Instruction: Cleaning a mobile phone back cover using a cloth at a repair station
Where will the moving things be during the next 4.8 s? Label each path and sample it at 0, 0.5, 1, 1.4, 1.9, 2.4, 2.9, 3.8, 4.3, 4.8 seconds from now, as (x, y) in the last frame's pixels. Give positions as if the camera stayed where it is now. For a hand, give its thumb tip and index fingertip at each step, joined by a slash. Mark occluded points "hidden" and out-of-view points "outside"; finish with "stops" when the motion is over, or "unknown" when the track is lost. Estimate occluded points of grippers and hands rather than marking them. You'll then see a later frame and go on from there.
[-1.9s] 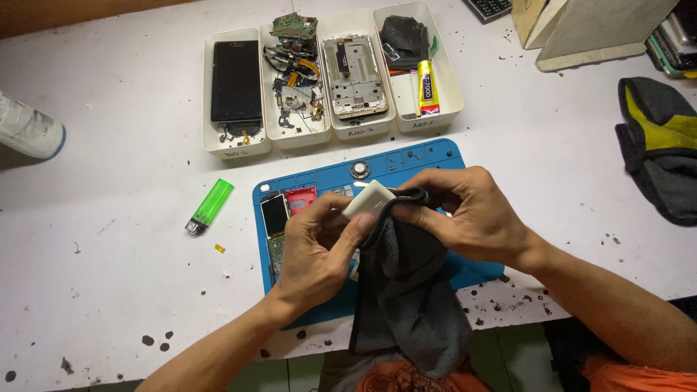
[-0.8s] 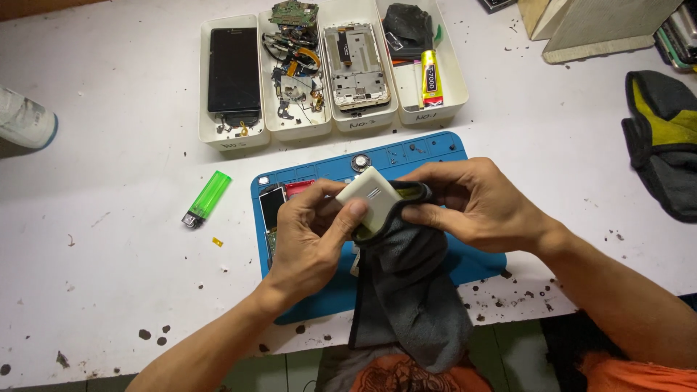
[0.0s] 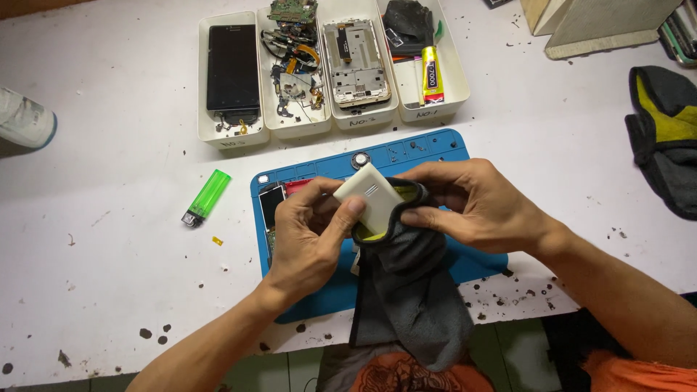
white phone back cover: (371, 203) (374, 203) (389, 173) (406, 183) (399, 196) (411, 197) (406, 200) (410, 202) (405, 213) (406, 209)
left hand: (360, 202)/(363, 193) (362, 204)/(364, 192) (405, 247)/(368, 181) (391, 232)/(392, 201) (404, 238)/(381, 213) (386, 237)/(394, 213) (373, 228)/(387, 222) (382, 225)/(389, 224) (387, 229)/(370, 251) (378, 233)/(391, 227)
right hand: (401, 214)/(385, 189) (403, 213)/(390, 193) (409, 192)/(407, 166) (446, 179)/(420, 123) (411, 187)/(414, 182) (426, 192)/(424, 184) (415, 222)/(414, 190) (417, 212)/(413, 194) (406, 234)/(398, 215) (413, 226)/(406, 202)

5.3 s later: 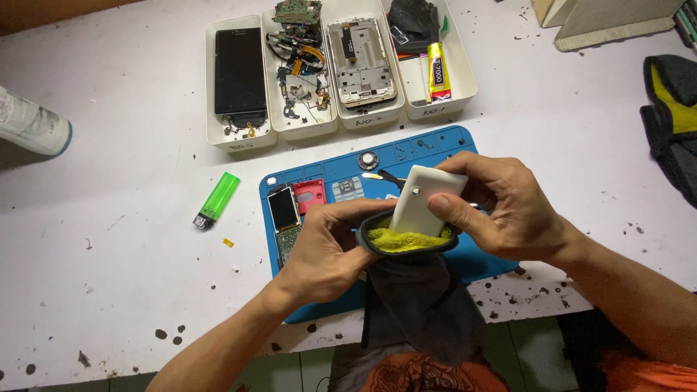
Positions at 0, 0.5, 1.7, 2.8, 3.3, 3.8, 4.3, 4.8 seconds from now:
white phone back cover: (424, 205) (416, 208) (423, 201) (422, 200) (419, 199) (414, 209) (421, 214) (433, 263)
grey and yellow microfiber cloth: (420, 283) (417, 282) (422, 285) (425, 283) (420, 280) (423, 286) (420, 294) (398, 298)
left hand: (388, 243)/(402, 206) (386, 232)/(392, 226) (414, 251)/(409, 223) (411, 249)/(403, 218) (390, 237)/(402, 225) (416, 248)/(398, 229) (404, 261)/(399, 221) (374, 267)/(358, 241)
right hand: (434, 205)/(432, 188) (422, 220)/(420, 200) (435, 196)/(440, 179) (435, 196)/(439, 177) (432, 197)/(437, 180) (419, 212)/(429, 189) (441, 217)/(446, 191) (451, 291)/(459, 263)

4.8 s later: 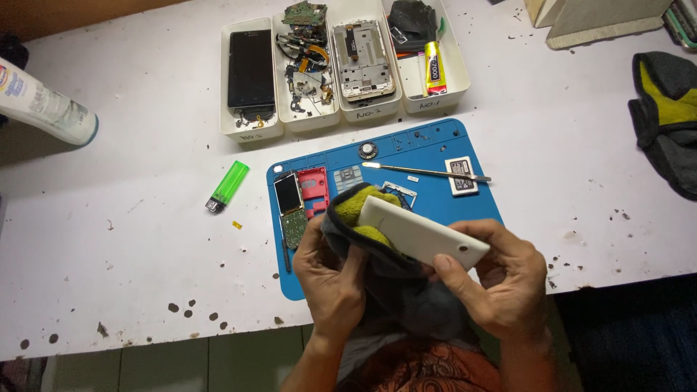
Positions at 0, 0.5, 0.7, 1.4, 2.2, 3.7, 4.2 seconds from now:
white phone back cover: (420, 234) (414, 258) (407, 258) (421, 260) (424, 282) (436, 287) (440, 290)
grey and yellow microfiber cloth: (387, 264) (372, 258) (369, 258) (386, 258) (384, 273) (393, 289) (389, 289)
left hand: (366, 235)/(352, 213) (364, 243)/(370, 236) (362, 240)/(370, 237) (395, 265)/(392, 250) (383, 259)/(383, 260) (380, 288)/(393, 246) (381, 272)/(391, 251)
right hand: (437, 260)/(445, 236) (420, 291)/(420, 272) (416, 288)/(414, 283) (427, 289)/(425, 286) (426, 309)/(430, 298) (431, 315)/(450, 267) (432, 319)/(449, 268)

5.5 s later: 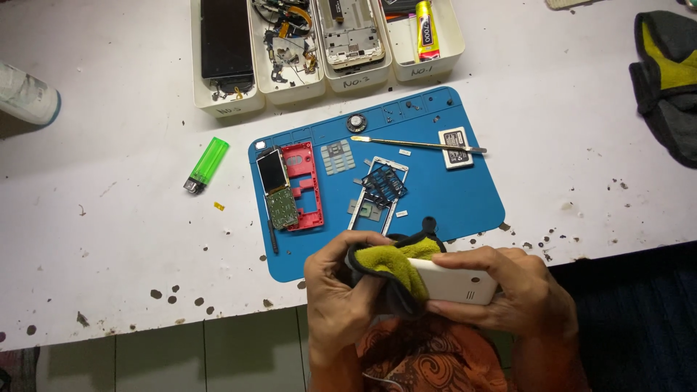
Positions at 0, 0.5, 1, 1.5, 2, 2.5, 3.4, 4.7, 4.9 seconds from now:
white phone back cover: (449, 280) (449, 272) (446, 266) (465, 259) (452, 269) (444, 260) (451, 247) (424, 191) (403, 184)
grey and yellow microfiber cloth: (392, 272) (406, 287) (403, 272) (422, 271) (420, 274) (412, 274) (381, 263) (422, 273) (467, 263)
left hand: (384, 263)/(390, 246) (390, 281)/(398, 236) (389, 253)/(393, 228) (420, 266)/(419, 221) (419, 266)/(417, 235) (410, 276)/(413, 239) (356, 231)/(345, 209) (376, 221)/(402, 228) (369, 224)/(394, 220)
right hand: (435, 311)/(441, 260) (448, 302)/(464, 247) (457, 280)/(461, 249) (495, 271)/(500, 255) (460, 280)/(461, 283) (454, 275)/(455, 277) (472, 253)/(450, 236) (443, 272)/(440, 259) (543, 229)/(518, 233)

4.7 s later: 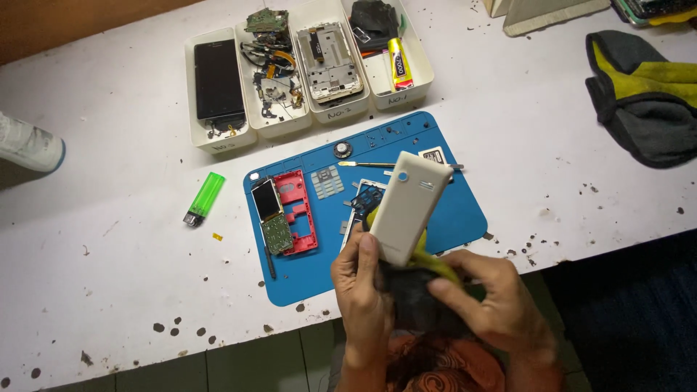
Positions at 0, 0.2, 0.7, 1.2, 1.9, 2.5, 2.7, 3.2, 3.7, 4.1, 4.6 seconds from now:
white phone back cover: (408, 208) (389, 203) (411, 212) (419, 220) (423, 221) (422, 225) (421, 224) (430, 228) (438, 235) (435, 233) (432, 233)
grey and yellow microfiber cloth: (415, 285) (457, 273) (465, 241) (462, 241) (449, 251) (448, 250) (453, 251) (454, 243) (459, 238) (464, 237) (457, 242)
left hand: (367, 239)/(392, 244) (360, 243)/(383, 237) (393, 250)/(414, 256) (412, 252)/(406, 241) (427, 255)/(426, 242) (423, 255)/(423, 242) (418, 254)/(420, 241) (428, 258)/(429, 247) (430, 262)/(433, 247) (426, 260)/(428, 243) (431, 263)/(428, 254)
right hand: (435, 284)/(432, 271) (521, 235)/(501, 241) (476, 238)/(477, 201) (434, 231)/(456, 219) (434, 229)/(460, 201) (422, 240)/(445, 184) (440, 221)/(447, 182) (434, 223)/(457, 177) (438, 214)/(465, 161) (444, 208)/(451, 169) (444, 190)/(441, 189)

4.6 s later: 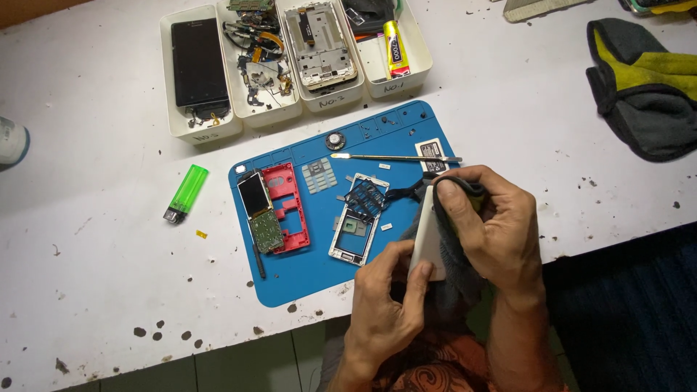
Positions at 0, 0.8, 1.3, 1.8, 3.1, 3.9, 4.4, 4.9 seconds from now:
grey and yellow microfiber cloth: (456, 242) (441, 228) (441, 229) (442, 229) (448, 229) (446, 234) (463, 241) (462, 243)
left hand: (429, 264)/(426, 254) (427, 265)/(426, 260) (427, 265)/(424, 261) (428, 266)/(426, 260) (430, 271)/(417, 240) (431, 271)/(419, 248) (423, 269)/(413, 245) (422, 269)/(410, 238)
right hand: (444, 187)/(440, 186) (424, 198)/(436, 182) (428, 202)/(434, 184) (431, 202)/(438, 184) (418, 238)/(448, 177) (429, 207)/(447, 186) (470, 202)/(454, 181) (463, 206)/(468, 239)

